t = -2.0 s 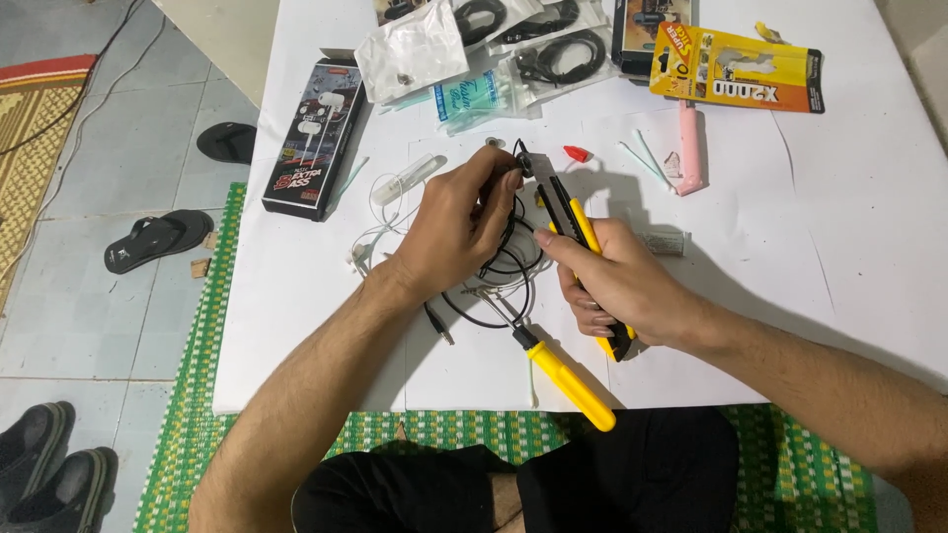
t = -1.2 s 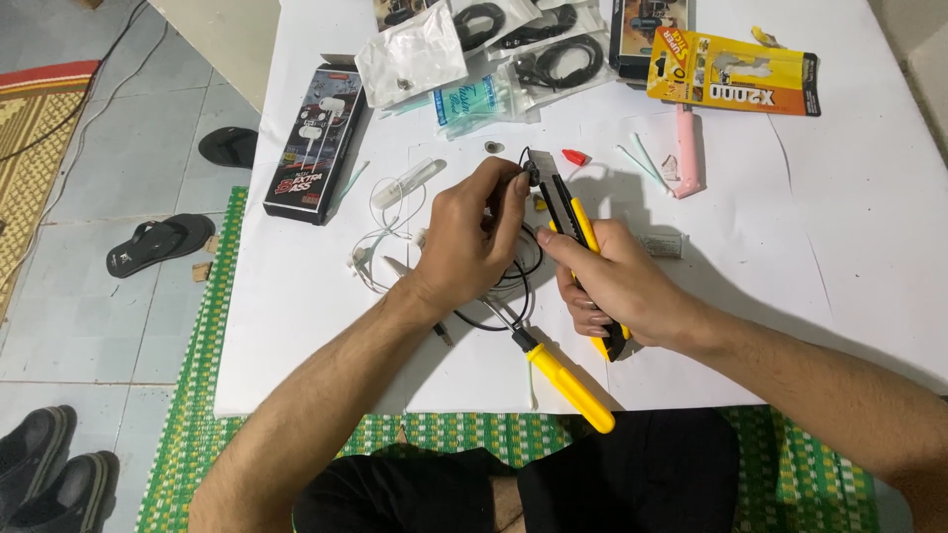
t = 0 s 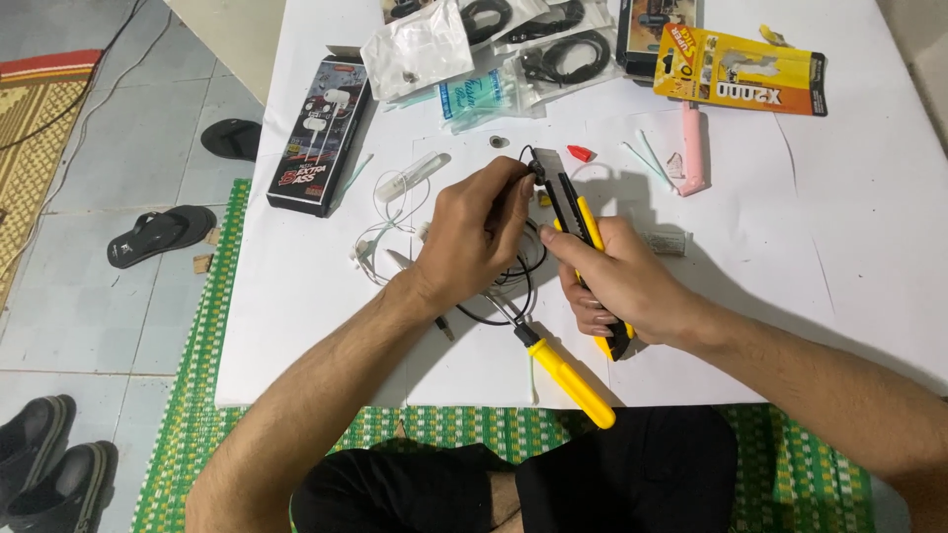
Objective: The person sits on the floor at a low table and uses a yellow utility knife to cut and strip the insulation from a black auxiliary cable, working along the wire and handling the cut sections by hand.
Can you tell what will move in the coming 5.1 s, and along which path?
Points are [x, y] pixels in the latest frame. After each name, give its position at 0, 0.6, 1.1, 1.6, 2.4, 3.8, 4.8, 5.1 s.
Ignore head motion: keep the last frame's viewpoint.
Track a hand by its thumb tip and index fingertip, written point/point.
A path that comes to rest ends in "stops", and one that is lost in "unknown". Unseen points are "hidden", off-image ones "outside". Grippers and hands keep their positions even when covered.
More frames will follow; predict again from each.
yellow and black utility knife: [582, 250] [581, 251] [586, 251] [588, 249] [586, 257] [615, 203] [610, 206] [606, 209]
black earphone cable: [517, 265] [527, 265] [528, 266] [533, 268] [527, 268] [539, 256] [531, 255] [532, 261]
left hand: [527, 182]/[534, 182] [529, 178]/[537, 181] [531, 175]/[540, 176] [533, 172]/[539, 169] [531, 176]/[539, 177] [549, 211]/[558, 200] [553, 222]/[555, 203] [557, 222]/[561, 219]
right hand: [545, 231]/[589, 296] [542, 227]/[581, 290] [543, 226]/[580, 289] [544, 226]/[584, 287] [545, 235]/[584, 293] [575, 174]/[598, 229] [573, 186]/[585, 227] [573, 190]/[581, 222]

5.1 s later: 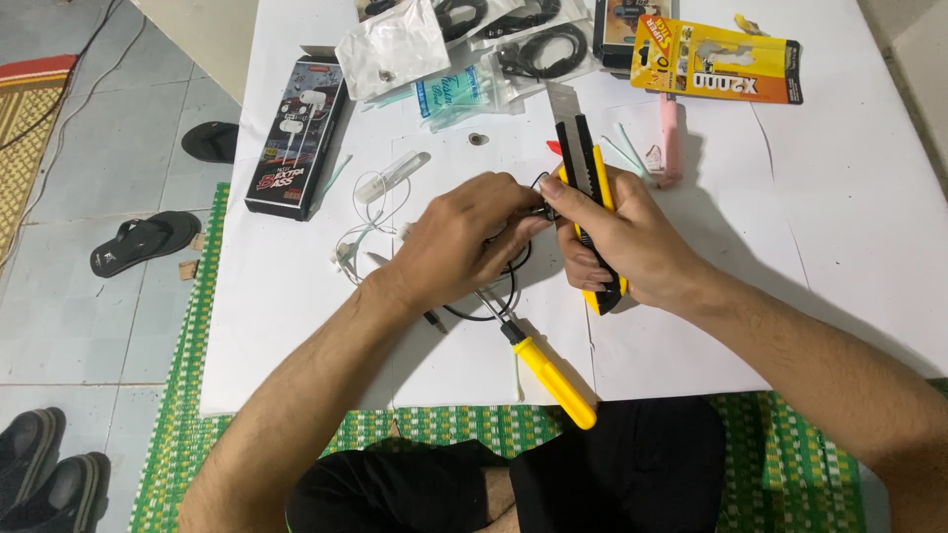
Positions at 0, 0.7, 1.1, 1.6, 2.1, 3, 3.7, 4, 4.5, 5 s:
yellow and black utility knife: [587, 200] [586, 201] [582, 204] [570, 230] [564, 238] [561, 241] [560, 249] stops
black earphone cable: [514, 255] [504, 267] [504, 269] [492, 253] stops
left hand: [537, 214]/[542, 211] [528, 215]/[524, 251] [531, 217]/[534, 256] [491, 170]/[511, 206] [481, 160]/[499, 198] [481, 162]/[500, 197] [489, 171]/[497, 205] stops
right hand: [552, 181]/[562, 214] [553, 184]/[548, 205] [547, 189]/[549, 215] [537, 211]/[560, 250] [532, 224]/[558, 263] [529, 224]/[563, 277] [531, 233]/[557, 281] [531, 235]/[562, 286] [531, 233]/[567, 289] [529, 230]/[568, 292]

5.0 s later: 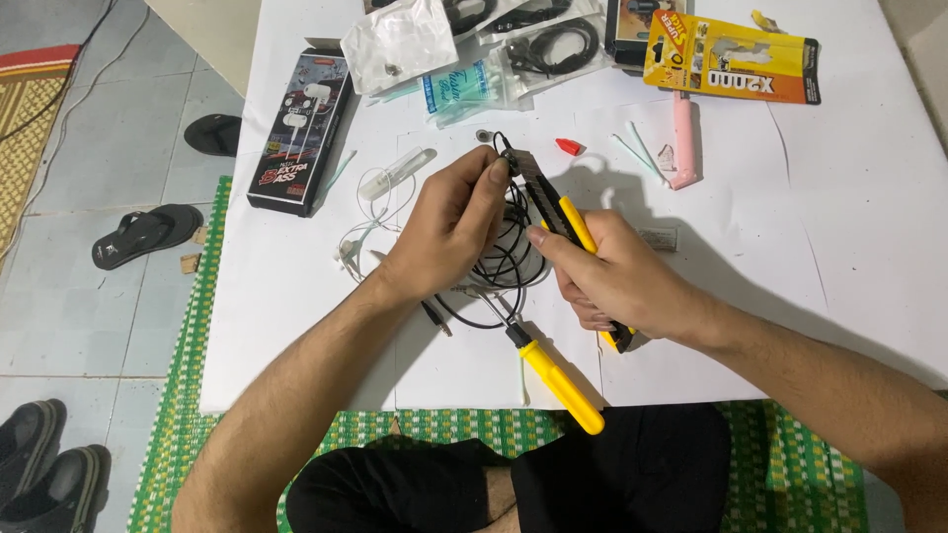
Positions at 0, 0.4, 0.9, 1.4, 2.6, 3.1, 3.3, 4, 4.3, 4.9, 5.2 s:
left hand: [496, 166]/[509, 208] [496, 166]/[510, 206] [510, 182]/[512, 222] [505, 173]/[516, 215] [506, 167]/[522, 206] [503, 165]/[524, 206] [504, 168]/[525, 208] [508, 175]/[524, 211] [508, 172]/[525, 209] [508, 165]/[529, 207] [507, 162]/[528, 202]
right hand: [538, 229]/[577, 292] [538, 228]/[577, 292] [541, 235]/[583, 296] [539, 234]/[577, 297] [542, 242]/[559, 269] [540, 243]/[570, 281] [538, 241]/[570, 280] [536, 249]/[573, 295] [530, 244]/[573, 291] stops

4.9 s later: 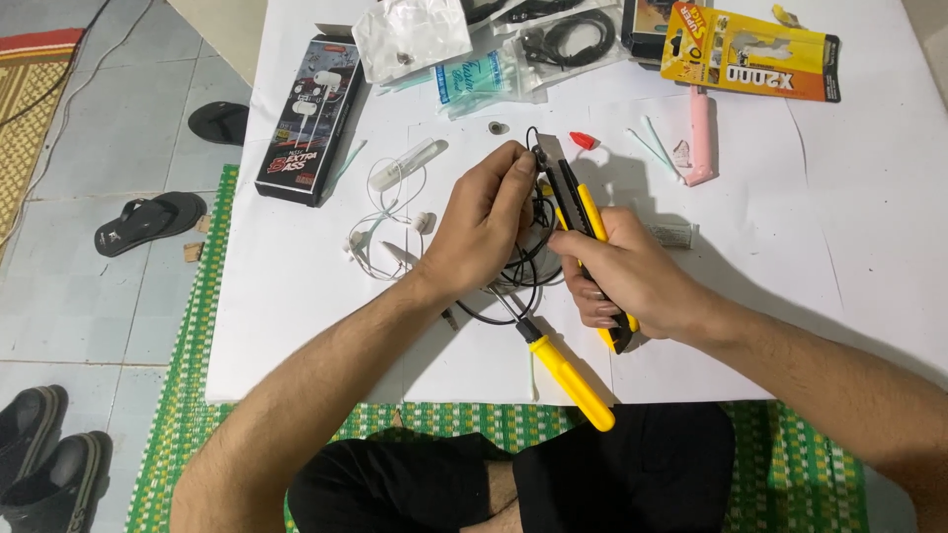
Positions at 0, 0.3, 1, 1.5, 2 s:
left hand: [522, 156]/[541, 200] [520, 154]/[541, 195] [526, 164]/[541, 198] [524, 153]/[539, 185] [534, 174]/[526, 202]
right hand: [543, 235]/[588, 284] [544, 234]/[588, 285] [547, 242]/[588, 288] [547, 243]/[588, 282] [557, 250]/[591, 281]

